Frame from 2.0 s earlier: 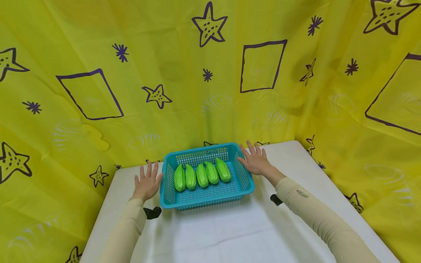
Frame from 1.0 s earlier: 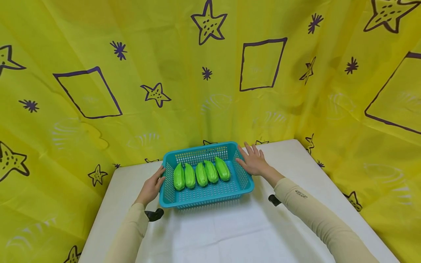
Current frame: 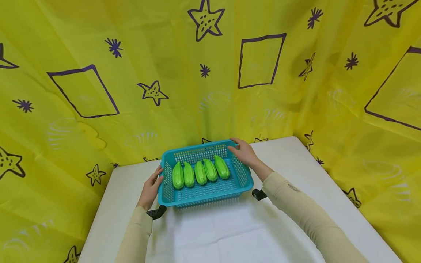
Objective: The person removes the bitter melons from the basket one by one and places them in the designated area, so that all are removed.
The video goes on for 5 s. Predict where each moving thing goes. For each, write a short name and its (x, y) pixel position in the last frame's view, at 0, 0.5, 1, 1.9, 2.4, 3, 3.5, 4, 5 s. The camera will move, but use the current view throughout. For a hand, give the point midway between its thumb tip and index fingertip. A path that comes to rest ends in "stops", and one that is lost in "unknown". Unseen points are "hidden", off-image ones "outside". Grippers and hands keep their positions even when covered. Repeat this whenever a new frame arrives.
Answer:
green bitter melon: (222, 167) (222, 167) (222, 167) (222, 167) (222, 168) (222, 168) (222, 168) (222, 168) (221, 159)
right hand: (232, 143) (224, 141) (222, 150) (221, 160) (221, 163) (221, 165) (220, 165) (219, 164) (219, 154)

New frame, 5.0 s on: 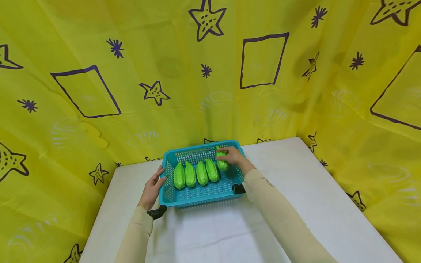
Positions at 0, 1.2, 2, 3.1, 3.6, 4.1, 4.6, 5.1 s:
green bitter melon: (222, 159) (237, 141) (259, 146) (262, 159) (260, 163) stops
right hand: (220, 155) (240, 136) (262, 141) (264, 154) (261, 158) unknown

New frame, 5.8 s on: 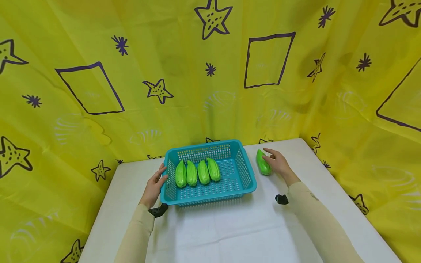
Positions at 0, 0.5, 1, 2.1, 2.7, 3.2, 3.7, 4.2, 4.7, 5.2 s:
right hand: (267, 153) (265, 140) (252, 135) (231, 137) (221, 144) (216, 152) (212, 162) (213, 167) (217, 166) (218, 166)

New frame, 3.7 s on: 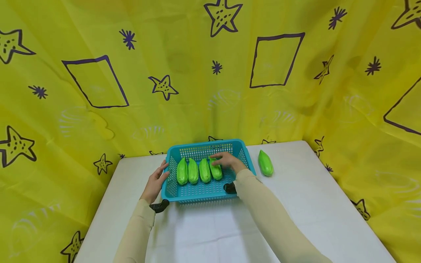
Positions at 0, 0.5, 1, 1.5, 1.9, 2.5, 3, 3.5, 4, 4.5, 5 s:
green bitter melon: (216, 169) (219, 168) (222, 168) (223, 168) (222, 166) (222, 157) (230, 158) (245, 159) (261, 162) (271, 156) (278, 156)
right hand: (214, 161) (215, 166) (219, 165) (220, 164) (219, 163) (219, 153) (228, 152) (244, 154) (261, 156) (275, 148) (280, 148)

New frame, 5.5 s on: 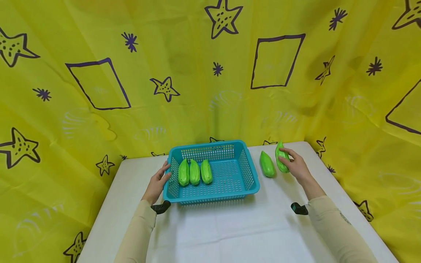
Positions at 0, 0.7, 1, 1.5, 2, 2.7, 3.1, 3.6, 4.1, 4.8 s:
right hand: (283, 153) (282, 155) (281, 156) (280, 160) (278, 159) (277, 158) (277, 158) (281, 155) (284, 148) (272, 139)

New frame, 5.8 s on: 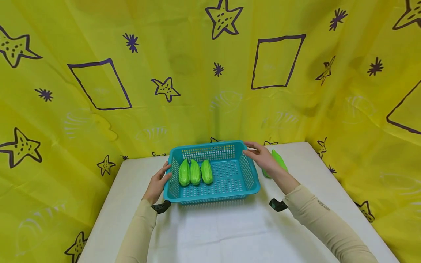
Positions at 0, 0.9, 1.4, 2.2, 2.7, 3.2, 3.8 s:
right hand: (247, 148) (234, 147) (221, 149) (211, 158) (209, 161) (207, 166) (206, 168)

